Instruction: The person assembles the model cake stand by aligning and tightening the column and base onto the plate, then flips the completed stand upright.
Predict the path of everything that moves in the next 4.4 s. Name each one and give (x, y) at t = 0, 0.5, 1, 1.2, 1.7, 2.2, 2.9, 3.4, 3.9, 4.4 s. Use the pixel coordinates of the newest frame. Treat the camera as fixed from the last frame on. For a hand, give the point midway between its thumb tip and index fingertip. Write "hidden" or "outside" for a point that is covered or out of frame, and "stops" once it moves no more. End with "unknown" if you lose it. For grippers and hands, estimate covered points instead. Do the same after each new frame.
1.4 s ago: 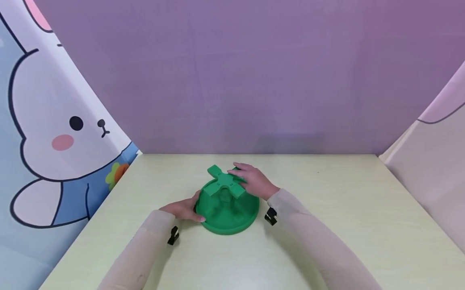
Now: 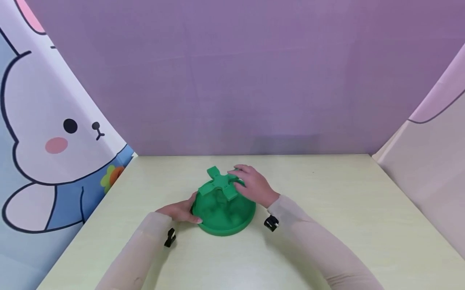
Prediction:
right hand: (229, 178) (228, 178) (228, 180) (228, 181) (228, 185) (228, 190) (229, 184) (235, 177) (239, 179) (239, 190)

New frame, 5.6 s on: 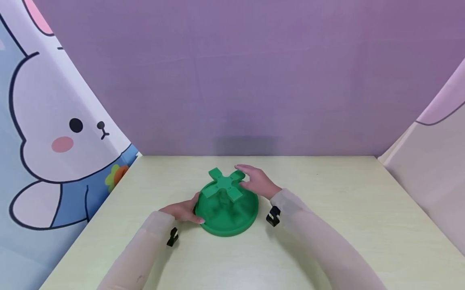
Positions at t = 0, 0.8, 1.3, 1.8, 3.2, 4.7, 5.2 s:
right hand: (235, 175) (233, 184) (231, 189) (232, 178) (230, 183) (237, 176) (255, 180)

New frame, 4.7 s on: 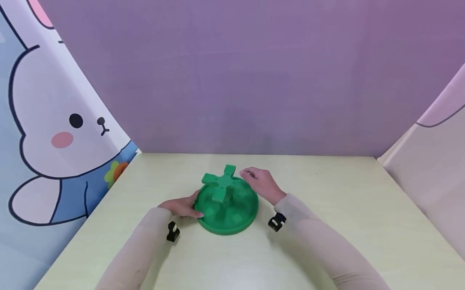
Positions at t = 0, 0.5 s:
right hand: (239, 174) (256, 178)

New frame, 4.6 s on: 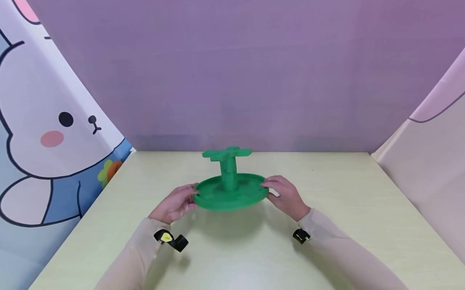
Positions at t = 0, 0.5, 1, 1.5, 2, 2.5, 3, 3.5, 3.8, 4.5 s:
green cross-shaped base with column: (227, 154) (230, 149) (236, 145) hidden hidden hidden hidden hidden hidden hidden
round green cake stand plate: (231, 193) (234, 187) (237, 174) (237, 175) (235, 178) stops
left hand: (200, 190) (202, 184) (204, 184) (199, 180) (198, 177) (200, 178) (202, 174) (201, 177) stops
right hand: (262, 190) (264, 182) (268, 178) (269, 180) (265, 178) (266, 174) (268, 173) (266, 172) stops

